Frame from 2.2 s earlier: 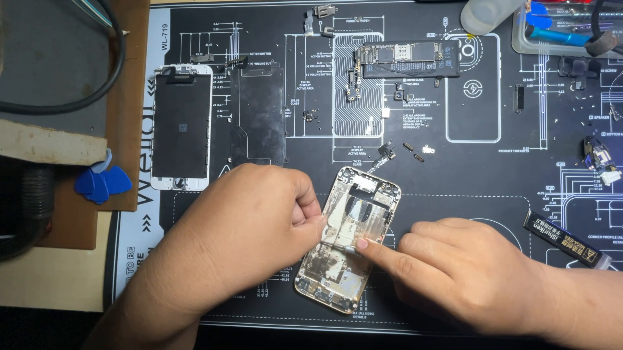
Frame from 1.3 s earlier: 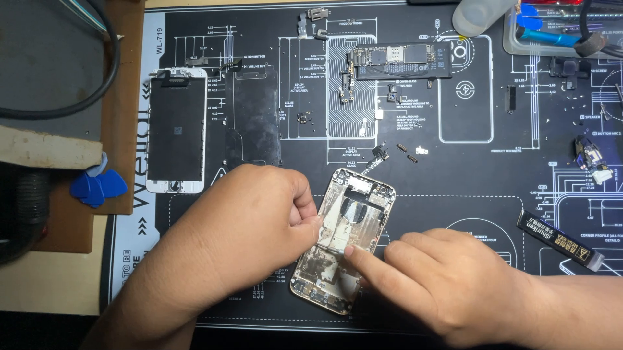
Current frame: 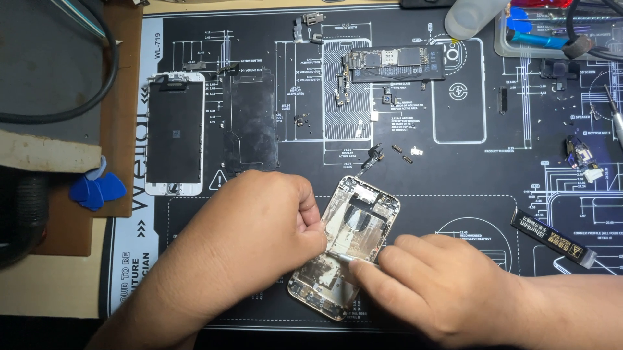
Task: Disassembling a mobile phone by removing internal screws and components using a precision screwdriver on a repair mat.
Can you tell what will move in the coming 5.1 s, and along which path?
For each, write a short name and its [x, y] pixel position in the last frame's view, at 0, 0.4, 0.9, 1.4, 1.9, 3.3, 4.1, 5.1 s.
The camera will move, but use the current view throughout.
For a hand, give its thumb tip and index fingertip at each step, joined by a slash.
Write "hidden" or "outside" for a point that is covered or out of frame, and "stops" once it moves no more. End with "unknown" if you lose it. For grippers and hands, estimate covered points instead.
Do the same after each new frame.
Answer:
gold phone rear housing: [344, 248] [346, 250] [345, 254] [346, 256] [345, 258] [358, 259] [367, 250] [378, 252]
silver precision screwdriver with red cap: [347, 259] [347, 258] [343, 261] [357, 272] [357, 275] [465, 214] [474, 202] [575, 157]
left hand: [306, 229]/[310, 235] [308, 231]/[309, 236] [310, 236]/[310, 239] [304, 229]/[306, 244] [306, 225]/[310, 245] [323, 242]/[329, 241] [354, 217]/[339, 214] [360, 218]/[338, 220]
right hand: [383, 289]/[358, 262] [381, 285]/[361, 263] [384, 286]/[363, 264] [377, 293]/[359, 276] [377, 290]/[362, 273] [417, 217]/[412, 202] [422, 207]/[446, 217] [478, 166]/[465, 162]

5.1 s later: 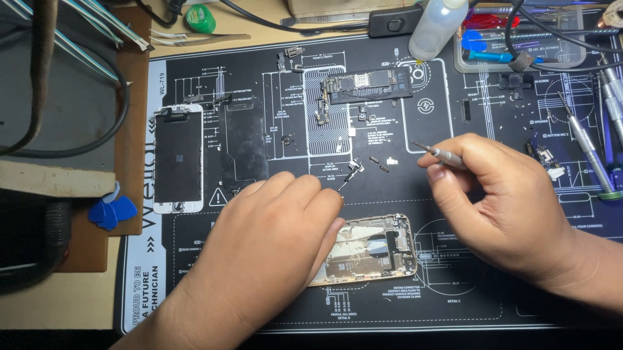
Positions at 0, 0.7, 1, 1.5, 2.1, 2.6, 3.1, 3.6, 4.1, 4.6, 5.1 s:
gold phone rear housing: [354, 252] [354, 252] [354, 252] [354, 252] [354, 252] [354, 252] [367, 250] [376, 255] [370, 255] [369, 256] [379, 254]
silver precision screwdriver with red cap: [449, 157] [470, 132] [499, 130] [516, 138] [489, 148] [490, 157] stops
left hand: [338, 222]/[318, 224] [365, 157]/[355, 159] [362, 152]/[357, 157] [356, 172]/[347, 171] [310, 219]/[324, 216] [309, 227]/[322, 222] [343, 218]/[344, 221] [354, 217]/[358, 216] [339, 220]/[347, 223] [340, 221]/[349, 226] [352, 227]/[355, 233]
right hand: [438, 169]/[428, 167] [467, 150]/[455, 117] [491, 147]/[485, 108] [515, 156]/[515, 126] [489, 164]/[491, 133] [486, 155]/[508, 125] [381, 229]/[381, 207] [378, 221]/[381, 215] [370, 222]/[372, 215] [373, 220]/[378, 213] [384, 220]/[380, 212]

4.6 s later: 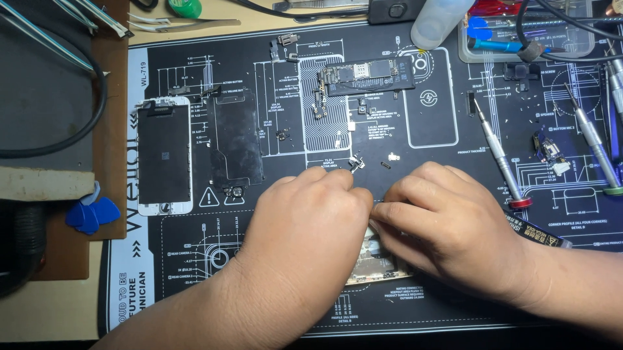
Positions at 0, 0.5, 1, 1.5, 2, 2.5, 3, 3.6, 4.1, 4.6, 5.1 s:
gold phone rear housing: [371, 259] [383, 257] [383, 263] [370, 260] [372, 260] [372, 256] [364, 254] [371, 252] [379, 254] [371, 255] [373, 256]
left hand: [340, 221]/[349, 226] [352, 228]/[356, 234] [351, 230]/[355, 237] [342, 218]/[350, 228] [343, 221]/[352, 233] [340, 223]/[354, 230] [324, 224]/[342, 226] [340, 222]/[350, 221] [365, 223]/[357, 219] [341, 219]/[349, 218] [346, 223]/[351, 225]
right hand: [375, 221]/[380, 213] [387, 221]/[383, 212] [391, 224]/[390, 216] [384, 221]/[381, 211] [387, 227]/[379, 214] [373, 219]/[378, 211] [370, 219]/[377, 210] [376, 219]/[378, 210] [386, 215]/[392, 213] [381, 222]/[385, 218] [376, 228]/[377, 219]

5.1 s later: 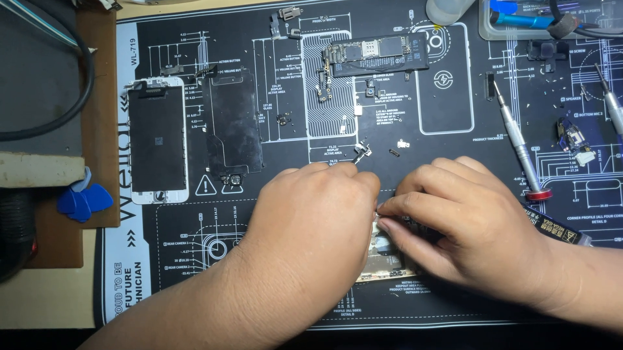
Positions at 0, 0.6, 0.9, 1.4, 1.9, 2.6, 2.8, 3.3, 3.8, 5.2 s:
gold phone rear housing: [380, 252] [376, 253] [374, 252] [387, 255] [386, 251] [394, 247] [389, 239] [385, 234] [373, 240] [371, 249]
left hand: [351, 216]/[356, 218] [350, 213]/[359, 217] [360, 210]/[359, 220] [364, 237]/[362, 218] [370, 225]/[363, 227] [370, 221]/[363, 223] [366, 210]/[359, 225] [365, 203]/[355, 212] [363, 199]/[351, 210] [357, 209]/[347, 200]
right hand: [383, 223]/[384, 213] [381, 220]/[387, 215] [380, 217]/[392, 214] [391, 224]/[394, 222] [391, 227]/[401, 229] [395, 222]/[401, 221] [396, 212]/[401, 212] [406, 208]/[398, 202] [391, 228]/[378, 207] [392, 235]/[376, 213]

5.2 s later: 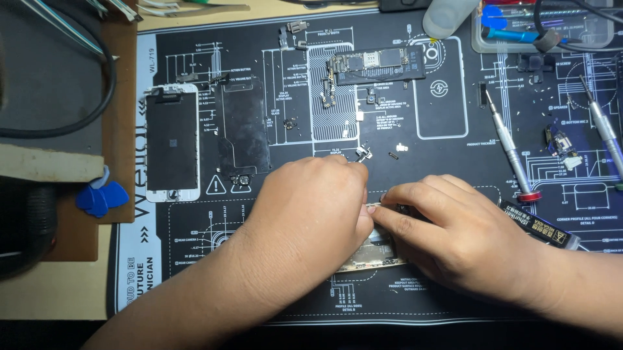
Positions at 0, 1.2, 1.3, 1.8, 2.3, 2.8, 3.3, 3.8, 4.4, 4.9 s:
gold phone rear housing: [372, 245] [379, 242] [380, 241] [380, 242] [378, 244] [375, 250] [377, 249] [385, 246] stops
left hand: [359, 207]/[349, 199] [354, 205]/[353, 204] [348, 208]/[354, 205] [357, 208]/[353, 203] [355, 207]/[357, 200] [357, 205]/[357, 203] [377, 204]/[359, 209] [370, 200]/[363, 203] [369, 207]/[367, 211] [375, 209]/[368, 212]
right hand: [393, 231]/[377, 210] [416, 211]/[400, 193] [434, 167]/[422, 152] [408, 165]/[411, 161] [399, 188]/[409, 184] [397, 217]/[403, 220] [392, 214]/[415, 219] [394, 210]/[406, 209] [404, 218]/[400, 214] [406, 233]/[389, 222]

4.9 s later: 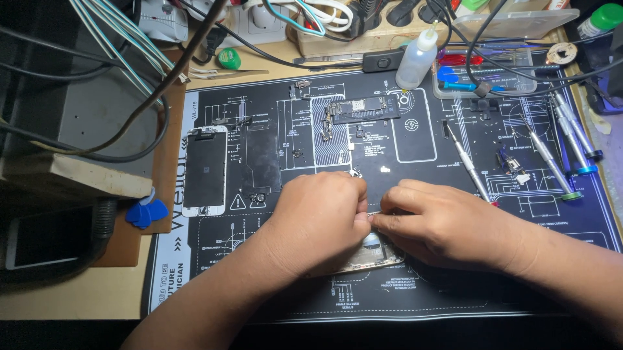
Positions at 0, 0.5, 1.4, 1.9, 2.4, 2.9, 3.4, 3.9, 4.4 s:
gold phone rear housing: [369, 247] [368, 248] [369, 248] [354, 246] [367, 248] [358, 247] [366, 244] [368, 245] [351, 244]
left hand: [359, 215]/[355, 219] [359, 213]/[360, 218] [354, 209]/[356, 209] [354, 209]/[353, 215] [360, 212]/[352, 210] [355, 209]/[351, 212] [359, 211]/[358, 215] [360, 211]/[361, 211] [344, 208]/[352, 212]
right hand: [383, 231]/[370, 222] [385, 232]/[372, 223] [384, 229]/[370, 217] [385, 229]/[369, 218] [385, 230]/[371, 220] [387, 234]/[366, 217] [383, 222]/[377, 211] [384, 229]/[375, 217] [377, 231]/[367, 216]

